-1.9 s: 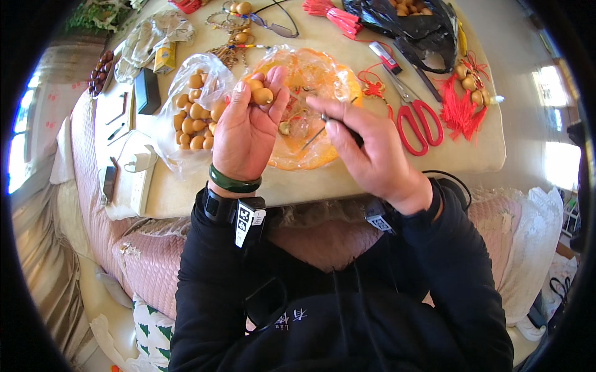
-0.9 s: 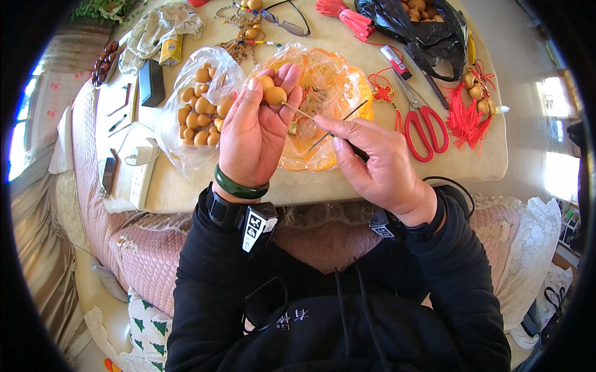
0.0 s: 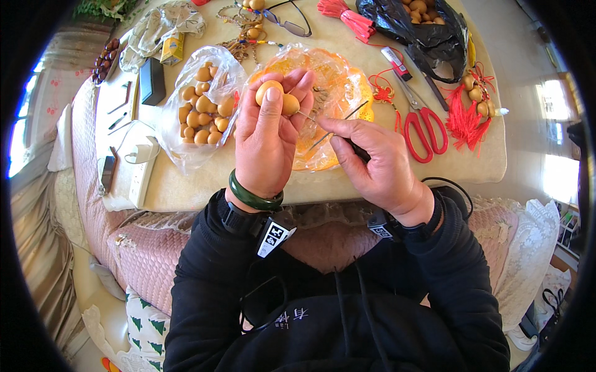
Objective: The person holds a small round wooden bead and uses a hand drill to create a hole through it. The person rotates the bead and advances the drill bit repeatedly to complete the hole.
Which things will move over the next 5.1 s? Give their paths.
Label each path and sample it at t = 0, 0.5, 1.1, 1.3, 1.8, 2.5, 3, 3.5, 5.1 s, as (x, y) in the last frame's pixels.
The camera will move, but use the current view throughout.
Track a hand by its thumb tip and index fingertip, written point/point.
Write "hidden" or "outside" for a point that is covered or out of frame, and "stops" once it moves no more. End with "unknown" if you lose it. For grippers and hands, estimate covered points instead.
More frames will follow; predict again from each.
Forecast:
small tan gourd-shaped wooden bead: (278, 98) (280, 96) (260, 93) (265, 90) (275, 95) (277, 99) (280, 101) (266, 91) (273, 94)
left hand: (268, 89)/(281, 73) (271, 89)/(284, 75) (241, 80)/(252, 71) (244, 78)/(261, 72) (260, 83)/(279, 78) (261, 89)/(280, 82) (275, 93)/(283, 85) (251, 82)/(267, 75) (263, 84)/(277, 74)

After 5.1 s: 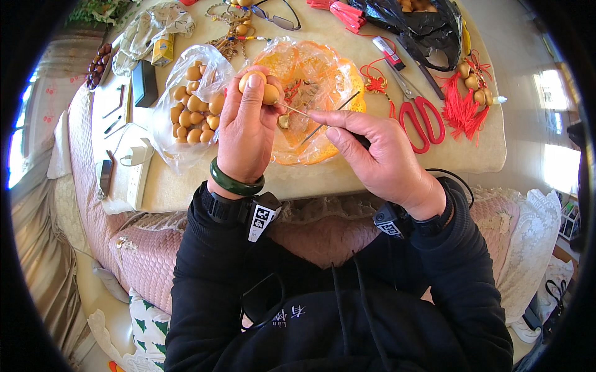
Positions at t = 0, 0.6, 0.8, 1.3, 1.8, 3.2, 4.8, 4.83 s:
small tan gourd-shaped wooden bead: (261, 89) (262, 91) (262, 92) (265, 93) stops
left hand: (250, 80)/(264, 69) (254, 83)/(264, 72) (251, 83)/(262, 74) (248, 82)/(268, 76) stops

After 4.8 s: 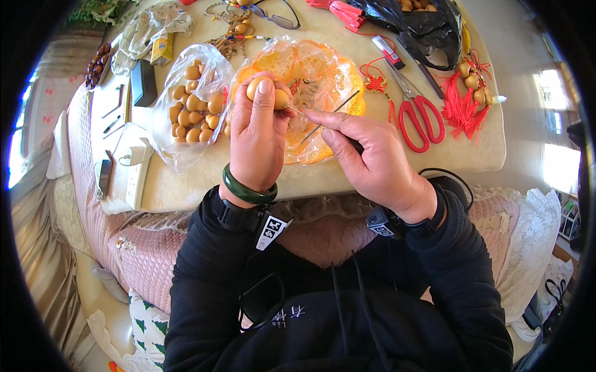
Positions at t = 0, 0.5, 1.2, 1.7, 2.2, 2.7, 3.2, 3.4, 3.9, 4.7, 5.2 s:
small tan gourd-shaped wooden bead: (268, 94) (268, 95) (265, 93) (265, 95) (265, 95) (266, 95) (269, 96) (275, 99) (272, 100) (275, 111) (279, 113)
black-handled hand drill: (339, 135) (339, 138) (334, 135) (332, 139) (333, 136) (331, 139) (333, 134) (335, 135) (341, 137) (343, 147) (340, 150)
left hand: (258, 83)/(271, 76) (261, 88)/(273, 78) (259, 84)/(270, 76) (262, 87)/(271, 78) (263, 86)/(269, 79) (264, 86)/(270, 79) (268, 88)/(274, 82) (274, 90)/(280, 82) (279, 97)/(279, 81) (294, 111)/(283, 90) (298, 115)/(287, 91)
right hand: (331, 135)/(314, 117) (327, 136)/(316, 119) (321, 136)/(306, 125) (321, 134)/(312, 116) (319, 139)/(308, 131) (317, 132)/(307, 112) (317, 139)/(307, 127) (315, 133)/(306, 114) (319, 140)/(308, 124) (327, 150)/(318, 134) (327, 153)/(322, 136)

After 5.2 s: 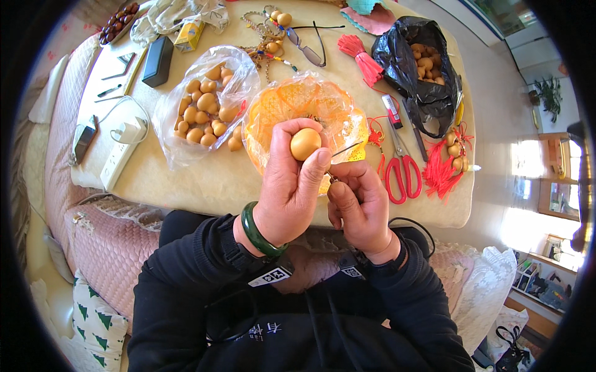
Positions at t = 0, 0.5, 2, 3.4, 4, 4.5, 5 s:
small tan gourd-shaped wooden bead: (306, 145) (307, 144) (289, 133) (289, 138) (294, 132) (291, 140) (290, 140)
black-handled hand drill: (343, 190) (347, 191) (336, 179) (340, 187) (343, 177) (343, 183) (338, 184)
left hand: (324, 153)/(318, 128) (326, 153)/(320, 129) (312, 115)/(310, 121) (315, 123)/(314, 127) (307, 108)/(310, 112) (312, 120)/(313, 128) (313, 123)/(311, 130)
right hand: (331, 190)/(329, 174) (333, 185)/(334, 171) (322, 177)/(324, 166) (321, 176)/(325, 171) (325, 175)/(339, 163) (326, 177)/(336, 168) (325, 174)/(328, 172)

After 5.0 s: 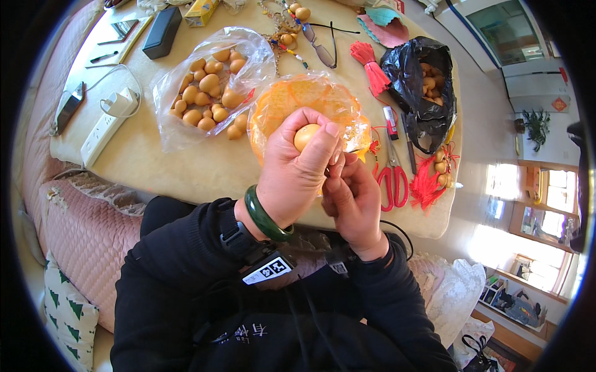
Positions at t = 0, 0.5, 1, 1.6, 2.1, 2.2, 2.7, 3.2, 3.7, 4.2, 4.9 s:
small tan gourd-shaped wooden bead: (308, 139) (308, 140) (311, 142) (314, 144) (316, 146) (318, 147) (321, 151) (310, 136) (308, 137) (309, 137) (316, 131)
black-handled hand drill: (343, 188) (338, 191) (345, 191) (343, 195) (347, 185) (346, 185) (339, 185) (333, 185) (340, 187) (335, 193) (339, 174)
left hand: (336, 126)/(330, 132) (336, 129)/(333, 133) (341, 131)/(333, 135) (343, 135)/(336, 139) (347, 139)/(339, 138) (347, 142)/(339, 141) (350, 148)/(340, 145) (336, 125)/(330, 130) (332, 125)/(329, 135) (333, 124)/(327, 136) (332, 125)/(333, 119)

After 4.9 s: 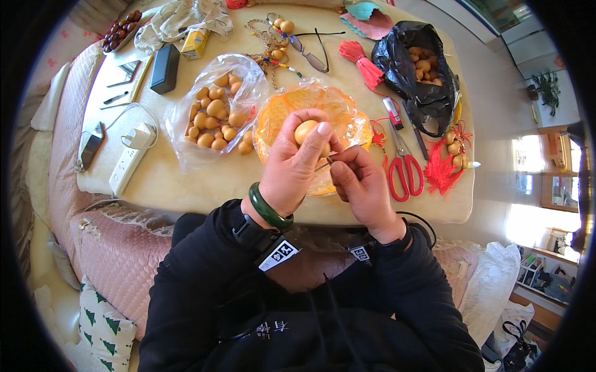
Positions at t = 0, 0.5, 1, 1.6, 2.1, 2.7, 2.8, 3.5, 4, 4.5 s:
small tan gourd-shaped wooden bead: (309, 135) (355, 112) (351, 111) (305, 134) (303, 142) (302, 145) (301, 146) (307, 152) stops
black-handled hand drill: (342, 171) (365, 151) (361, 151) (340, 175) (338, 174) (337, 182) (347, 183) hidden hidden hidden
left hand: (322, 126)/(324, 121) (327, 182)/(321, 170) (322, 206)/(320, 189) (314, 121)/(320, 121) (307, 117)/(312, 124) (321, 133)/(319, 135) (321, 134)/(319, 136) (329, 143)/(327, 145) stops
right hand: (334, 167)/(334, 166) (370, 144)/(364, 146) (366, 147)/(360, 145) (326, 171)/(329, 160) (325, 172)/(331, 162) (330, 180)/(331, 177) (332, 177)/(334, 175) (336, 177)/(336, 179) stops

